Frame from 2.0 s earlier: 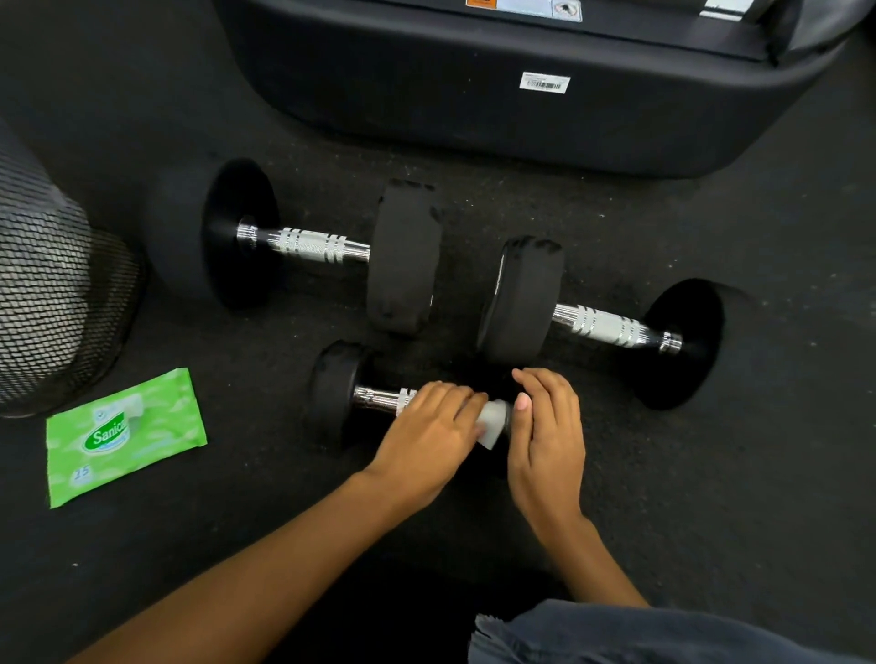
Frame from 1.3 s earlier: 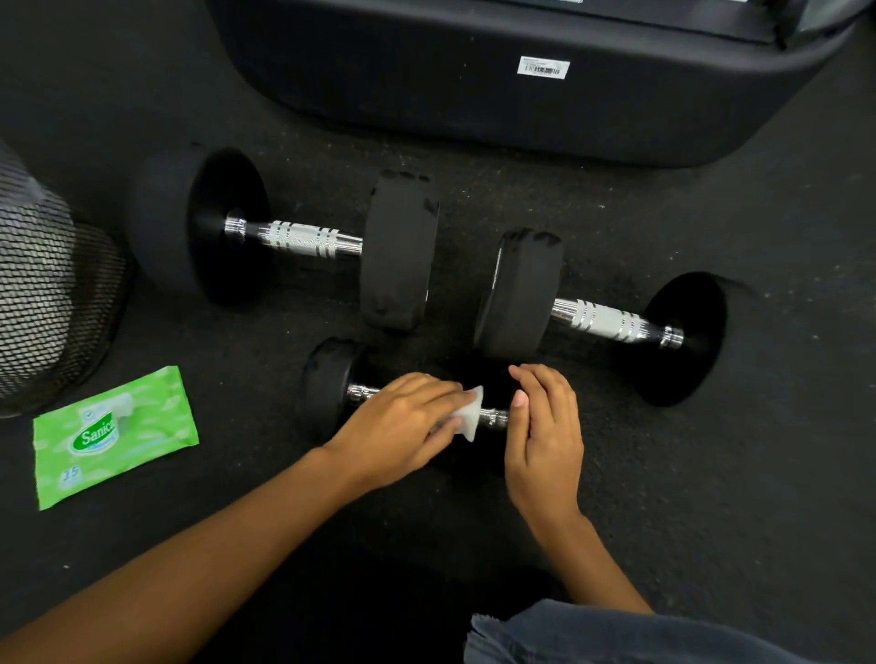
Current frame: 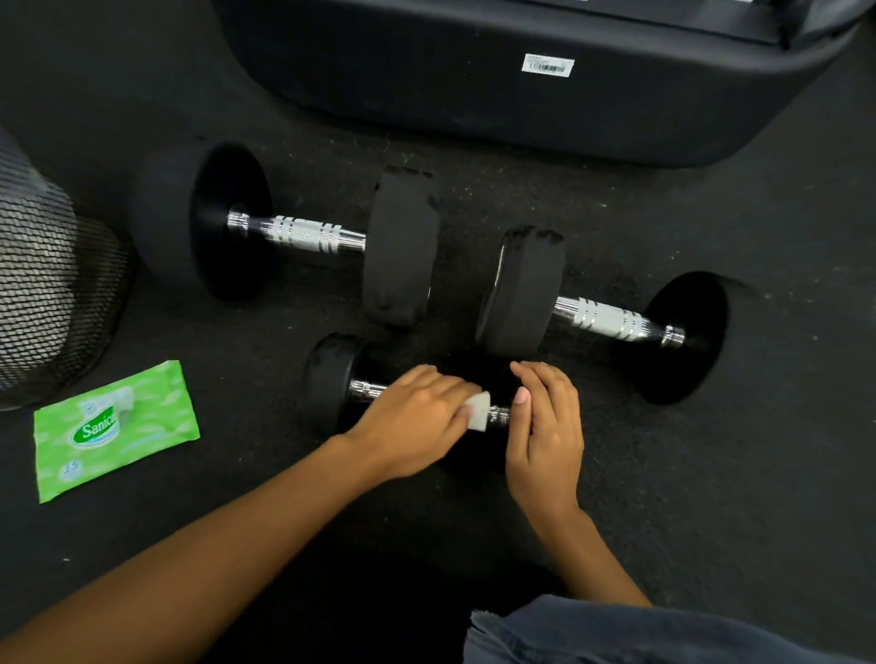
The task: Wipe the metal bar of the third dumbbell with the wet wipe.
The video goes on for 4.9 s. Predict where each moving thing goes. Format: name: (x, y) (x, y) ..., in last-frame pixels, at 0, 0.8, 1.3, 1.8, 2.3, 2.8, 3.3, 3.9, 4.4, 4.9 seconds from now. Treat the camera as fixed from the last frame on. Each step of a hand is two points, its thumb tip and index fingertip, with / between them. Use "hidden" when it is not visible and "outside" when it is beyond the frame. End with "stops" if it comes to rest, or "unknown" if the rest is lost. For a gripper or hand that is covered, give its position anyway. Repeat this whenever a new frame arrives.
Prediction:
white wet wipe: (476, 411) (490, 414) (482, 406) (494, 417) (484, 416) (497, 419) (488, 417) (476, 401) (488, 401) (499, 403)
left hand: (468, 405)/(470, 392) (485, 403)/(482, 398) (475, 392)/(467, 395) (488, 424)/(489, 399) (476, 415)/(480, 408) (482, 417)/(491, 412) (480, 425)/(484, 401) (475, 386)/(463, 391) (481, 381)/(466, 387) (493, 387)/(476, 395)

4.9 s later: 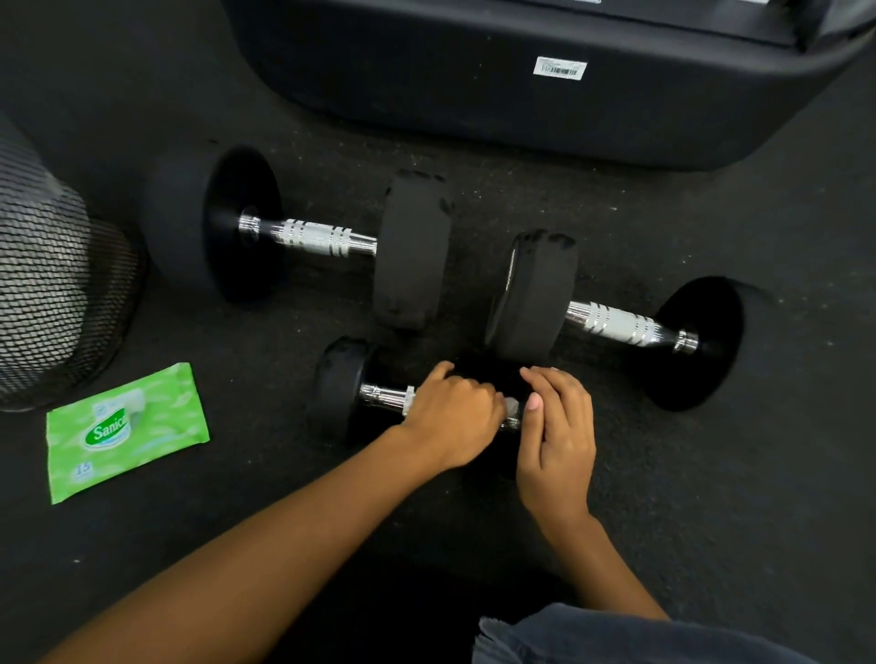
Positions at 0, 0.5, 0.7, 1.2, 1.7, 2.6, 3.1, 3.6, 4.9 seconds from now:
white wet wipe: (509, 408) (504, 420) (500, 422) (508, 425) (503, 429) (493, 411) (510, 410) (502, 418) (483, 423)
left hand: (504, 392)/(486, 400) (503, 416)/(499, 402) (494, 432)/(496, 407) (492, 427)/(503, 418) (493, 423)/(500, 417) (486, 396)/(471, 412) (507, 399)/(481, 413) (497, 403)/(491, 404) (478, 422)/(486, 412)

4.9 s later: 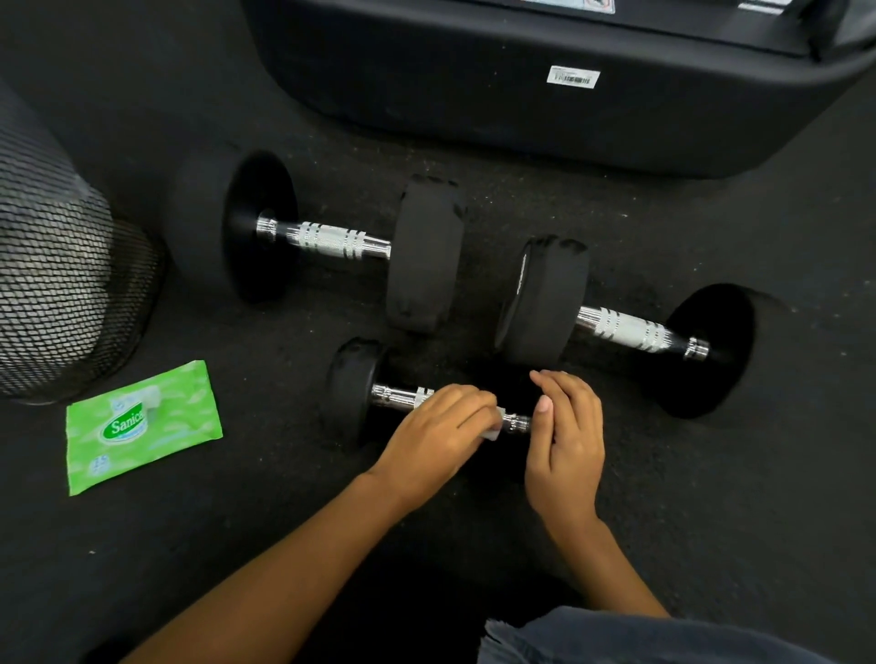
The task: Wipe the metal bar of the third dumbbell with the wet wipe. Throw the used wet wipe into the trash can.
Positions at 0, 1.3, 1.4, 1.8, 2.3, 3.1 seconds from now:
white wet wipe: (493, 426) (505, 418) (513, 422) (486, 420) (489, 416) (109, 198)
left hand: (487, 424)/(495, 415) (510, 411)/(503, 401) (515, 425)/(509, 412) (489, 434)/(489, 408) (492, 409)/(507, 376) (67, 184)/(68, 165)
right hand: (550, 397)/(537, 370) (550, 396)/(537, 371) (550, 397)/(538, 372) (549, 396)/(536, 372) (541, 392)/(530, 368) (130, 185)/(118, 175)

